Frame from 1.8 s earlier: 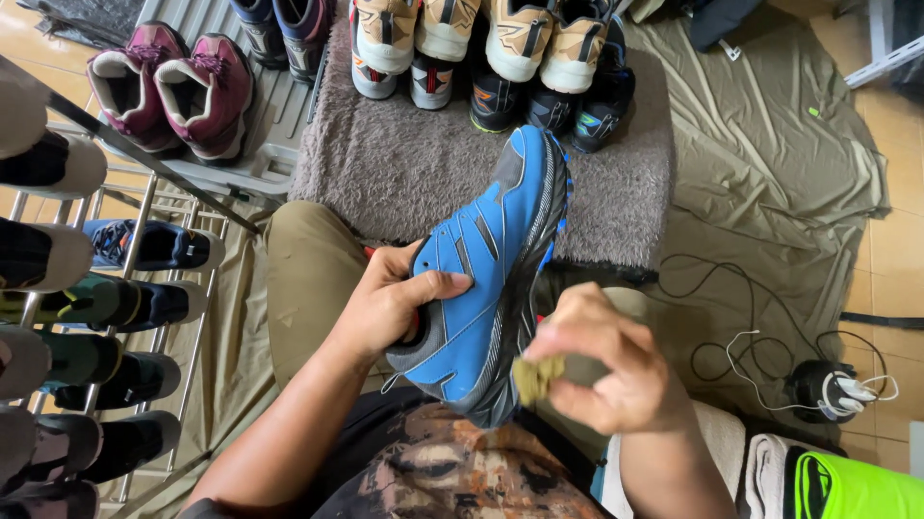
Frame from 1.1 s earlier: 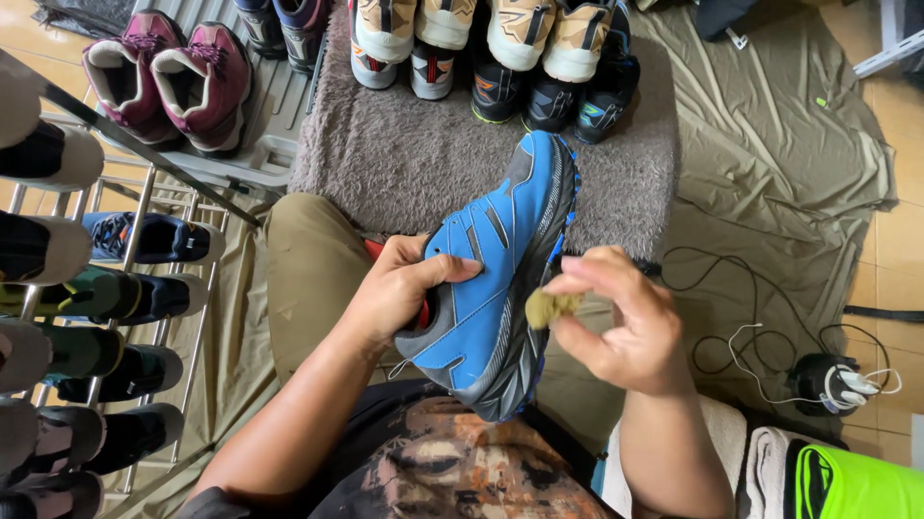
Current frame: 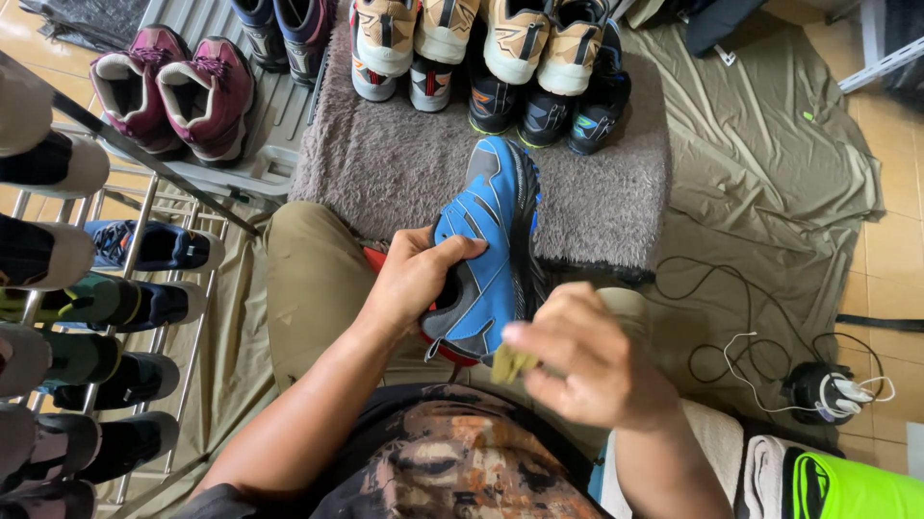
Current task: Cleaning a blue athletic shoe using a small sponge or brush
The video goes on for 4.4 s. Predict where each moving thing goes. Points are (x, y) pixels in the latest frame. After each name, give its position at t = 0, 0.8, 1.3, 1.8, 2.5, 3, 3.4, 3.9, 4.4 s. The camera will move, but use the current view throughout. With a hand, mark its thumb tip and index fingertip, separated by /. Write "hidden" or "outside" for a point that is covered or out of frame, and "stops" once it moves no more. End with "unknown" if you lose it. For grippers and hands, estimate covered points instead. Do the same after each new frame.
blue athletic shoe: (485, 252) (483, 252) (492, 256) (507, 295) (556, 288) (507, 261) stops
small olive-yellow sponge: (511, 362) (538, 343) (523, 333) (605, 193) (530, 191) (550, 212) (611, 282) (625, 297) (610, 312)
left hand: (480, 243)/(463, 262) (483, 236)/(468, 258) (488, 252)/(471, 265) (506, 302)/(481, 312) (490, 374)/(517, 292) (471, 303)/(475, 305) (467, 315)/(461, 303) (489, 313)/(477, 299) (493, 314)/(477, 299)
right hand: (517, 358)/(511, 334) (537, 343)/(531, 313) (525, 336)/(513, 300) (600, 199)/(630, 149) (543, 207)/(566, 191) (552, 217)/(576, 206) (618, 298)/(654, 236) (606, 311)/(668, 249) (594, 325)/(648, 265)

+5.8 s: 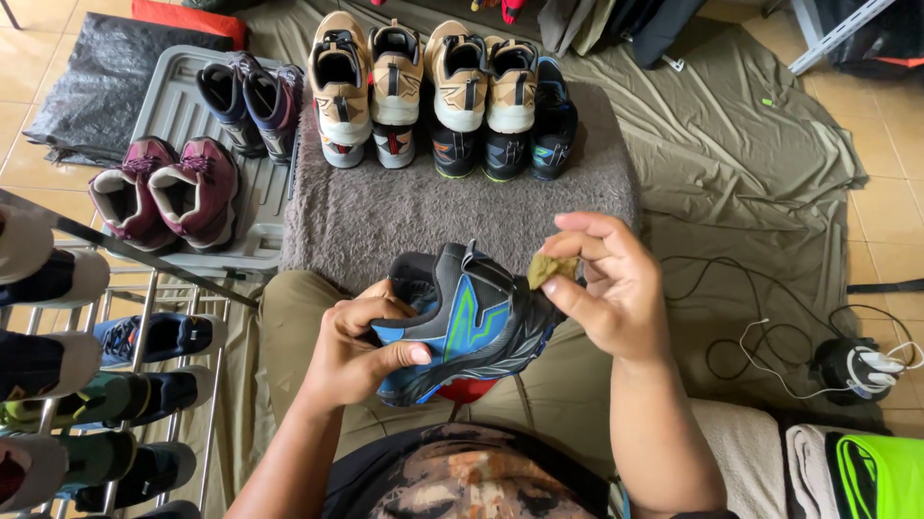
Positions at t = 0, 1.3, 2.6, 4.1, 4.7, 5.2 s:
blue athletic shoe: (459, 326) (453, 324) (435, 321) (419, 307) (425, 302) (419, 294)
small olive-yellow sponge: (550, 268) (538, 278) (478, 340) (454, 320) (456, 378) (458, 334)
left hand: (434, 355)/(409, 341) (456, 336)/(428, 333) (451, 285)/(426, 305) (432, 262)/(413, 280) (435, 250)/(417, 274) (431, 222)/(417, 242)
right hand: (543, 281)/(564, 218) (537, 283)/(549, 245) (479, 342)/(483, 322) (466, 315)/(451, 292) (466, 375)/(435, 346) (468, 333)/(442, 305)

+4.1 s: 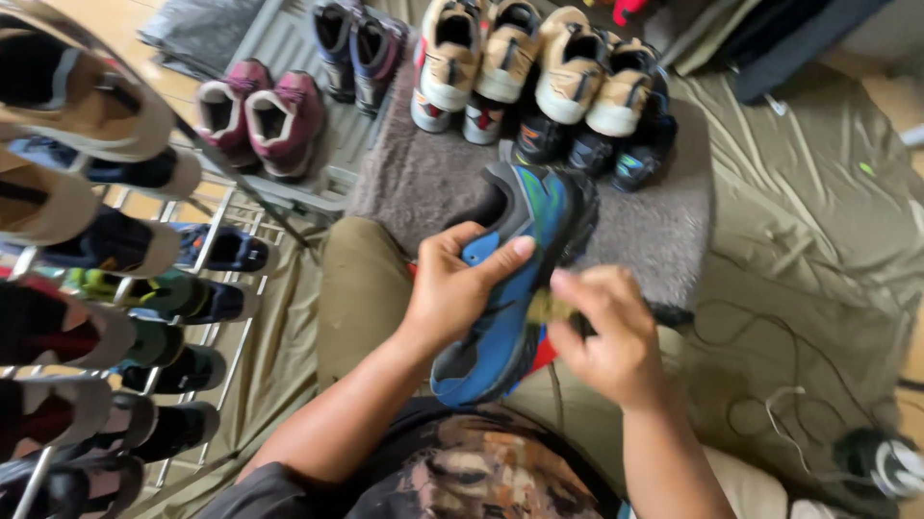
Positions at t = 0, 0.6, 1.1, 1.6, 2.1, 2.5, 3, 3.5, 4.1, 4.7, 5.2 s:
blue athletic shoe: (510, 284) (520, 281) (517, 272) (512, 263) (510, 263) (504, 257) (500, 254) (519, 274) (514, 267) (517, 263) (537, 290)
small olive-yellow sponge: (547, 306) (544, 362) (551, 321) (541, 325) (549, 293) (511, 377) (516, 372) (568, 283) (540, 329) (526, 358) (619, 266)
left hand: (536, 244)/(510, 256) (545, 233)/(518, 252) (550, 204)/(527, 221) (532, 185)/(514, 203) (527, 183)/(509, 200) (508, 175)/(494, 192) (492, 183)/(487, 184) (543, 208)/(525, 218) (543, 205)/(524, 217) (525, 208)/(514, 209) (568, 269)/(537, 271)
right hand: (556, 304)/(556, 278) (549, 362)/(537, 325) (556, 322)/(549, 288) (553, 320)/(538, 296) (554, 290)/(551, 265) (523, 370)/(508, 360) (523, 370)/(529, 360) (570, 291)/(589, 246) (545, 326)/(536, 299) (537, 352)/(536, 338) (620, 268)/(650, 236)

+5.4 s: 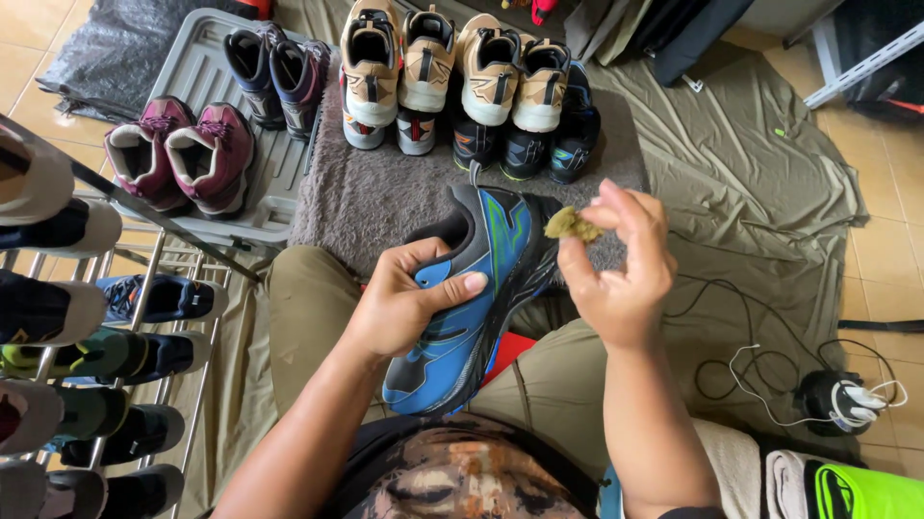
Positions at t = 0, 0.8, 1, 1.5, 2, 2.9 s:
blue athletic shoe: (469, 298) (470, 303) (470, 302) (460, 263) (428, 225) (415, 221)
small olive-yellow sponge: (572, 225) (558, 267) (558, 280) (571, 261) (572, 257) hidden
left hand: (488, 284)/(462, 286) (478, 302)/(457, 300) (478, 301)/(458, 298) (444, 277)/(444, 255) (440, 248)/(451, 228) (473, 275)/(460, 254)
right hand: (576, 234)/(601, 192) (547, 273)/(572, 215) (553, 291)/(576, 236) (571, 260)/(575, 251) (582, 249)/(591, 255) (546, 258)/(560, 246)

